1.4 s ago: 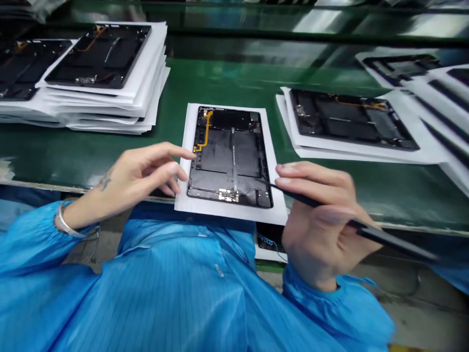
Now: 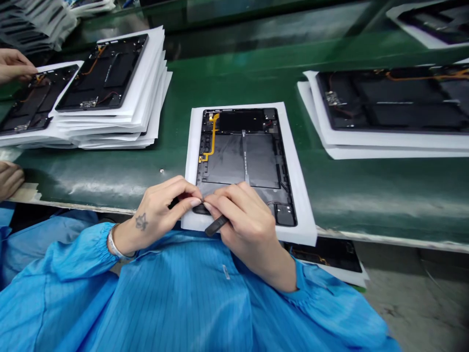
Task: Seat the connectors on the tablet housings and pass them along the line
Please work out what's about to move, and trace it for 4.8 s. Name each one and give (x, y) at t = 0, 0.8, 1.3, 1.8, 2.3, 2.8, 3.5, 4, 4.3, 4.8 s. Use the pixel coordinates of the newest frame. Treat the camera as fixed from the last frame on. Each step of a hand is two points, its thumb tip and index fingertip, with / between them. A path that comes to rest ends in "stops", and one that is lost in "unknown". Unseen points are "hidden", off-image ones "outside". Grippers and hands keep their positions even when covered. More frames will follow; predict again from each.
black tablet housing on white sheet: (244, 161) (245, 163) (242, 160) (230, 162) (226, 159) (223, 160) (227, 165) (231, 164) (230, 163) (227, 159)
black plastic spudger: (215, 225) (207, 238) (224, 220) hidden hidden hidden (287, 251) (245, 255) (266, 265) (233, 213)
left hand: (197, 198)/(198, 201) (183, 206)/(192, 199) (189, 213)/(196, 202) (192, 213)/(202, 187) (191, 212)/(201, 188) (191, 211)/(201, 187) (179, 205)/(193, 194) (182, 211)/(198, 203) (188, 211)/(205, 203) (197, 213)/(209, 204)
right hand: (215, 203)/(205, 208) (208, 214)/(200, 203) (217, 228)/(210, 187) (217, 206)/(199, 200) (201, 214)/(205, 216) (200, 215)/(208, 219) (257, 238)/(227, 203) (226, 229)/(214, 217) (238, 229)/(224, 220) (210, 206)/(202, 213)

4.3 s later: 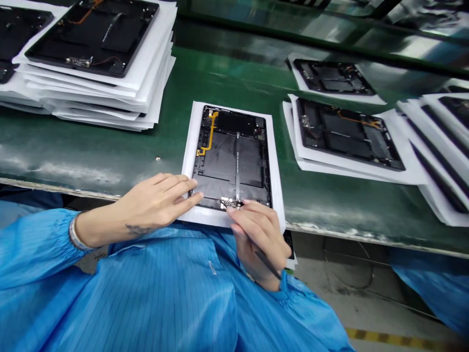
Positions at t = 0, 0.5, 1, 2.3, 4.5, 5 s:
black tablet housing on white sheet: (234, 158) (234, 155) (233, 155) (230, 161) hidden (93, 25)
black tablet housing on white sheet: (333, 77) (333, 77) (333, 77) (333, 77) (351, 27) (244, 169)
black plastic spudger: (256, 249) (234, 204) (244, 213) (295, 216) (307, 158) (390, 279)
left hand: (185, 200)/(201, 194) (193, 203)/(204, 195) (180, 198)/(196, 195) (205, 130)/(189, 108) (298, 9)/(280, 17) (210, 241)/(231, 202)
right hand: (231, 220)/(223, 210) (211, 197)/(203, 202) (222, 204)/(215, 207) (265, 198)/(251, 196) (286, 161)/(274, 160) (323, 236)/(280, 210)

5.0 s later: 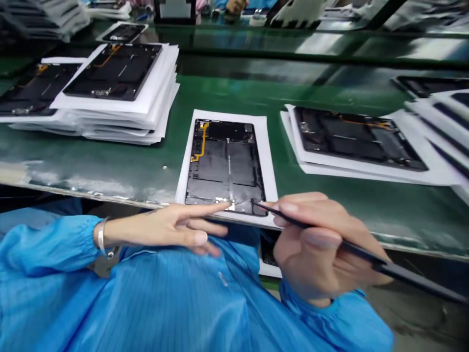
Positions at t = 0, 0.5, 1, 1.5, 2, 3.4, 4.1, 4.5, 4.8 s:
black tablet housing on white sheet: (226, 164) (221, 161) (225, 161) (228, 160) (228, 162) (215, 160) (216, 158) (217, 159) (212, 157)
black plastic spudger: (359, 252) (272, 203) (202, 215) (203, 212) (200, 226) hidden hidden hidden hidden
left hand: (210, 235)/(231, 202) (190, 191)/(188, 194) (188, 192)/(194, 194) (189, 188)/(192, 190) (181, 195)/(185, 195) (185, 204)/(195, 181) (186, 202)/(194, 182) (185, 204)/(193, 180) (175, 200)/(185, 174)
right hand: (304, 221)/(268, 202) (253, 188)/(223, 178) (203, 194)/(196, 199) (204, 194)/(197, 199) (201, 203)/(191, 197) (205, 200)/(190, 193) (191, 201)/(194, 205) (190, 201)/(194, 205) (207, 191)/(197, 174)

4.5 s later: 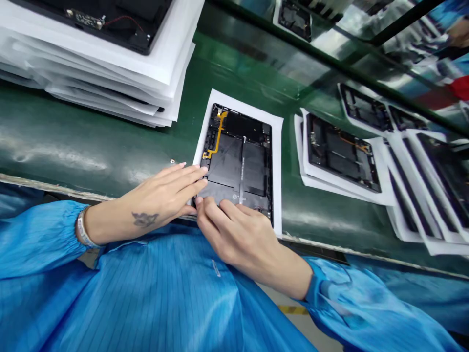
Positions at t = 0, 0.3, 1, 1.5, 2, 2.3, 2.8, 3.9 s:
black tablet housing on white sheet: (238, 161) (251, 171) (254, 177) (254, 176) (250, 171) (256, 174) (265, 179) (346, 176)
black plastic spudger: hidden hidden (228, 250) (267, 225) (241, 217) (241, 220) (276, 230) (333, 247)
left hand: (193, 208)/(205, 182) (184, 205)/(198, 176) (179, 205)/(201, 199) (194, 210)/(210, 200) (198, 212)/(202, 203) (182, 204)/(200, 200) (201, 205)/(210, 202) (248, 108)/(231, 120)
right hand: (204, 211)/(204, 211) (230, 205)/(222, 184) (213, 226)/(209, 217) (238, 213)/(228, 211) (217, 208)/(209, 214) (217, 212)/(211, 214) (247, 219)/(239, 218) (297, 223)/(282, 221)

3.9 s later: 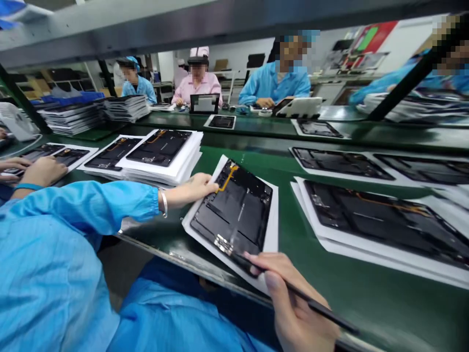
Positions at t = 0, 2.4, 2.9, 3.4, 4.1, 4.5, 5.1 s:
black tablet housing on white sheet: (236, 210) hidden hidden (162, 147) stops
black tablet housing on white sheet: (341, 162) hidden (308, 159) (237, 226) stops
black plastic spudger: (297, 291) hidden (300, 251) (351, 337) (282, 281) (291, 269) (213, 260)

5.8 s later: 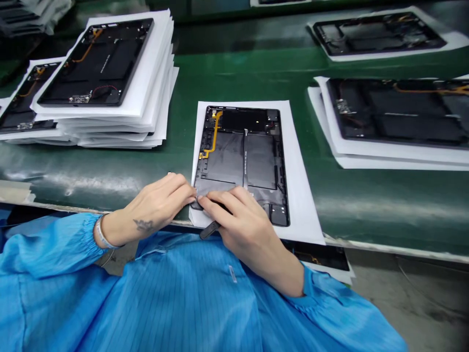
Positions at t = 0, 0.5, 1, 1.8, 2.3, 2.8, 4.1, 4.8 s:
black tablet housing on white sheet: (241, 161) (240, 164) (237, 161) (231, 159) (231, 154) (232, 156) stops
black plastic spudger: (210, 230) (201, 233) (235, 211) hidden hidden hidden (266, 223) (240, 209)
left hand: (190, 198)/(192, 201) (178, 200)/(190, 195) (188, 205)/(197, 192) (198, 210)/(207, 183) (199, 206)/(206, 182) (197, 207)/(206, 180) (192, 206)/(214, 200) (184, 208)/(206, 203)
right hand: (218, 207)/(198, 201) (203, 213)/(194, 202) (230, 212)/(221, 174) (213, 209)/(205, 203) (207, 211)/(209, 209) (208, 209)/(205, 206) (231, 209)/(215, 207) (215, 202)/(206, 208)

